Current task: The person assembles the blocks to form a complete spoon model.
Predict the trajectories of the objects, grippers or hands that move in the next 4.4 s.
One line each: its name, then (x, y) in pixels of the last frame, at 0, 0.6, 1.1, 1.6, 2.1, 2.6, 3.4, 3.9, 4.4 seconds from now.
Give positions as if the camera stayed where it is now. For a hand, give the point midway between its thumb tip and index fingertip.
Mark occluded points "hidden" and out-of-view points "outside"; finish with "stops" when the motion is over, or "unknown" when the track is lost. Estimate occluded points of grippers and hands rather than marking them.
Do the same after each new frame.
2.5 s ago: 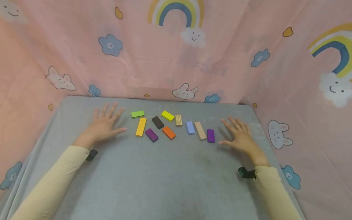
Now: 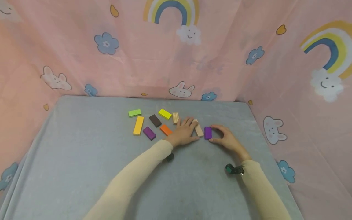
long plain wooden block: (199, 128) (199, 129) (199, 129) (198, 129) (199, 130) (193, 141) (171, 155) (169, 155) (168, 155)
bright purple block: (208, 133) (209, 133) (209, 134) (208, 134) (209, 134) (208, 134) (198, 135) (188, 136) (183, 137)
left hand: (204, 130) (204, 130) (203, 130) (203, 131) (204, 132) (197, 144) (176, 158) (173, 158) (173, 158)
right hand: (214, 133) (214, 133) (215, 132) (214, 132) (214, 132) (215, 133) (205, 135) (196, 137) (190, 137)

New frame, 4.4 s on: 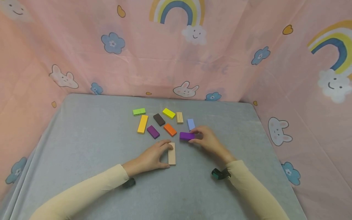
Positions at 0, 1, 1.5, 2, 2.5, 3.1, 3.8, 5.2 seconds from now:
bright purple block: (187, 136) (178, 139) (174, 138) (172, 138) stops
left hand: (176, 157) (173, 167) stops
right hand: (194, 137) (185, 139) (181, 137) (179, 137) (179, 138) (179, 139) (180, 139) (181, 135)

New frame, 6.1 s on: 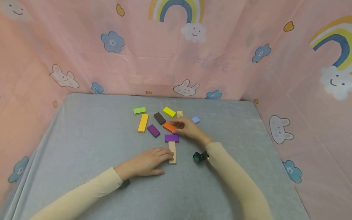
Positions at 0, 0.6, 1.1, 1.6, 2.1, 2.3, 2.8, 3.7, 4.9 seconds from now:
orange block: (169, 127) (169, 126) (170, 126) (171, 127) (170, 127) (170, 127) (171, 124) (178, 135) (178, 161)
right hand: (176, 127) (173, 127) (174, 126) (176, 126) (176, 126) (176, 126) (177, 123) (184, 136) (184, 161)

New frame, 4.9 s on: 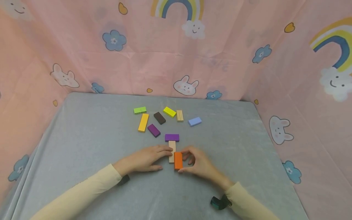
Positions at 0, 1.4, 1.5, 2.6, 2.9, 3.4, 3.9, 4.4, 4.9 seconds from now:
orange block: (178, 161) (173, 172) stops
right hand: (184, 161) (179, 172) (179, 173) (179, 173) (179, 172) (179, 172) (187, 152) (200, 126) (201, 122)

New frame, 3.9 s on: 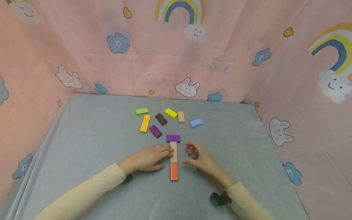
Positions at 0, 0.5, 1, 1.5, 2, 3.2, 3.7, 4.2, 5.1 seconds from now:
light blue block: (196, 123) (196, 123) (196, 123) (196, 122) (196, 123) (192, 140) (182, 166) (176, 184) (175, 191)
right hand: (188, 152) (201, 126) (202, 123) (202, 124) (202, 124) (198, 142) (189, 166) (183, 183) (181, 190)

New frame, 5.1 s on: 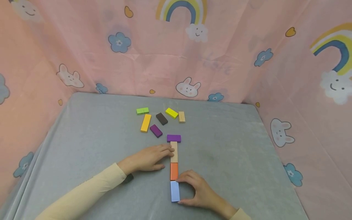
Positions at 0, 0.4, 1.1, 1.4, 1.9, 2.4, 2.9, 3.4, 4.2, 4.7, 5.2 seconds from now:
long plain wooden block: (174, 152) (174, 152) (174, 150) (175, 149) (175, 146) (175, 143) stops
bright purple block: (174, 138) (174, 138) (174, 137) (174, 136) (175, 133) (175, 131) stops
orange block: (174, 171) (174, 171) (174, 170) (174, 168) (174, 164) (174, 162) stops
light blue block: (175, 191) (174, 190) (174, 188) (174, 186) (174, 182) (174, 179) stops
right hand: (182, 190) (181, 189) (181, 187) (181, 186) (181, 182) (181, 179) stops

